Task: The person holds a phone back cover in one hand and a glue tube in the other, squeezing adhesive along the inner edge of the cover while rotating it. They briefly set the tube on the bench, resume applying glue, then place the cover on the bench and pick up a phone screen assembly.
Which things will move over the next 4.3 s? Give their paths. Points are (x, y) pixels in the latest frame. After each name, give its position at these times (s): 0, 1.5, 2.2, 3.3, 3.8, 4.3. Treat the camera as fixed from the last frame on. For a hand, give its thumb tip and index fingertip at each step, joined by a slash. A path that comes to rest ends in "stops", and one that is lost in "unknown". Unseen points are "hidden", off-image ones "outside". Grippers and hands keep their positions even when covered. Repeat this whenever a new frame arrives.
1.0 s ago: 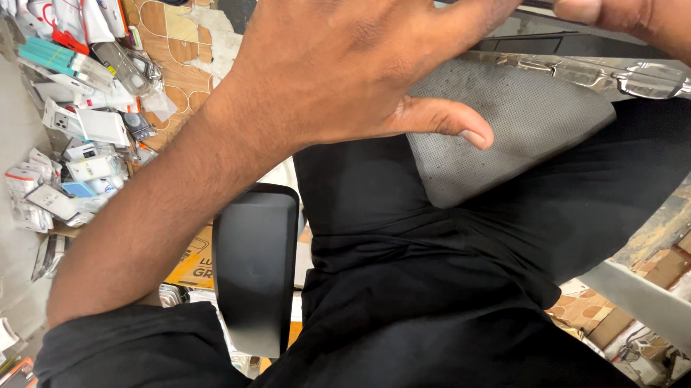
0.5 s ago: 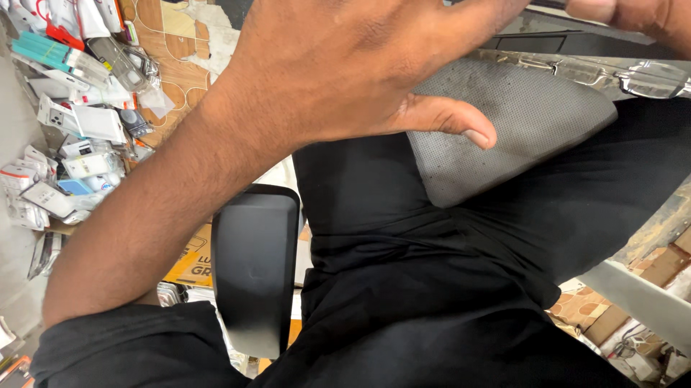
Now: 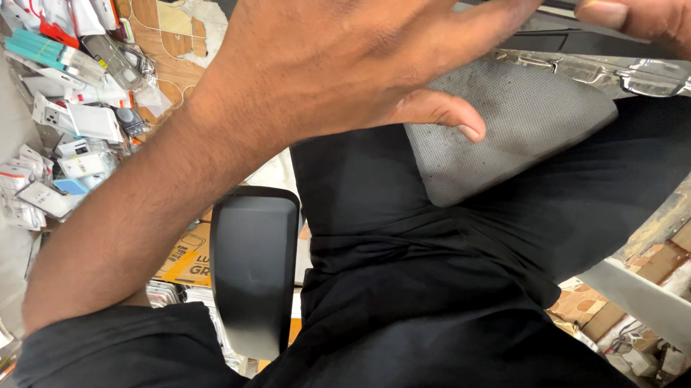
black phone screen assembly with printed film: hidden outside (655, 43) hidden outside hidden
right hand: (524, 62)/(554, 22) (546, 63)/outside (658, 126)/outside unknown

